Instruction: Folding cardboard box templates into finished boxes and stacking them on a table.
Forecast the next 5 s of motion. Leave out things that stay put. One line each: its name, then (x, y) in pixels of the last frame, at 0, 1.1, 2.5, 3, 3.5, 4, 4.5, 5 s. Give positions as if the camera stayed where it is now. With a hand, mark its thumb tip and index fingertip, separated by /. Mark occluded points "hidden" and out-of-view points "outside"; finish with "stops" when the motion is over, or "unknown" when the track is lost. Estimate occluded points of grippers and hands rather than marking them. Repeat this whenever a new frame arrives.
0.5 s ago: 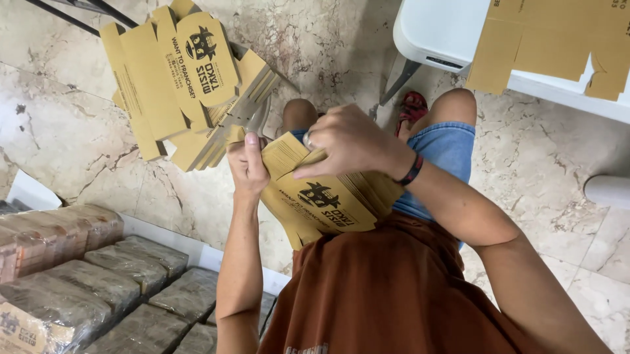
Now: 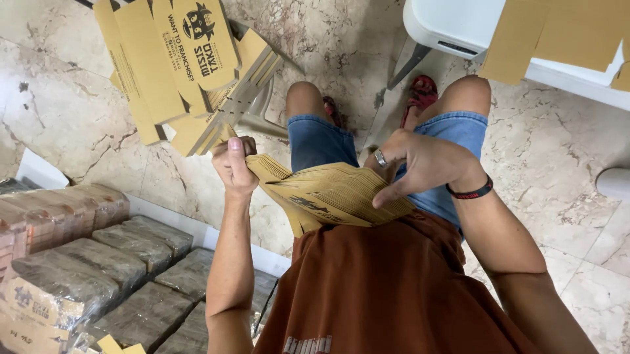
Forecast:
bundle of flat yellow cardboard box templates: (327, 191) (327, 188) (320, 186) (321, 186) (318, 183) (318, 183) stops
left hand: (233, 141)/(250, 171) (228, 148)/(244, 178) (228, 150)/(244, 179) (229, 150)/(246, 178) (230, 149)/(247, 176) (232, 150)/(248, 178) (233, 152)/(248, 179) (236, 148)/(237, 178)
right hand: (376, 207)/(364, 191) (369, 172)/(342, 167) (356, 206)/(336, 175) (354, 177)/(332, 150) (343, 217)/(324, 165) (348, 209)/(330, 162) (345, 198)/(330, 160) (345, 219)/(321, 161)

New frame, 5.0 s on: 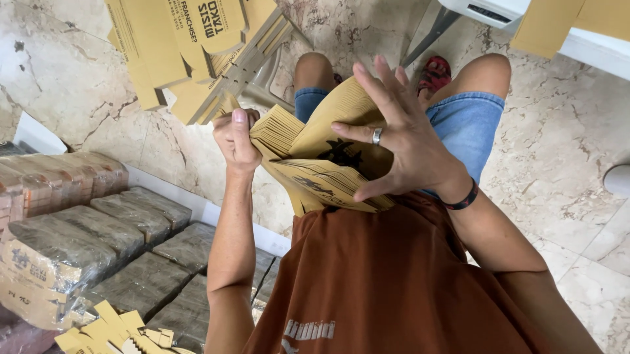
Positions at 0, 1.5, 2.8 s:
right hand: (352, 193)/(329, 130) (341, 195)/(320, 141) (336, 202)/(314, 148)

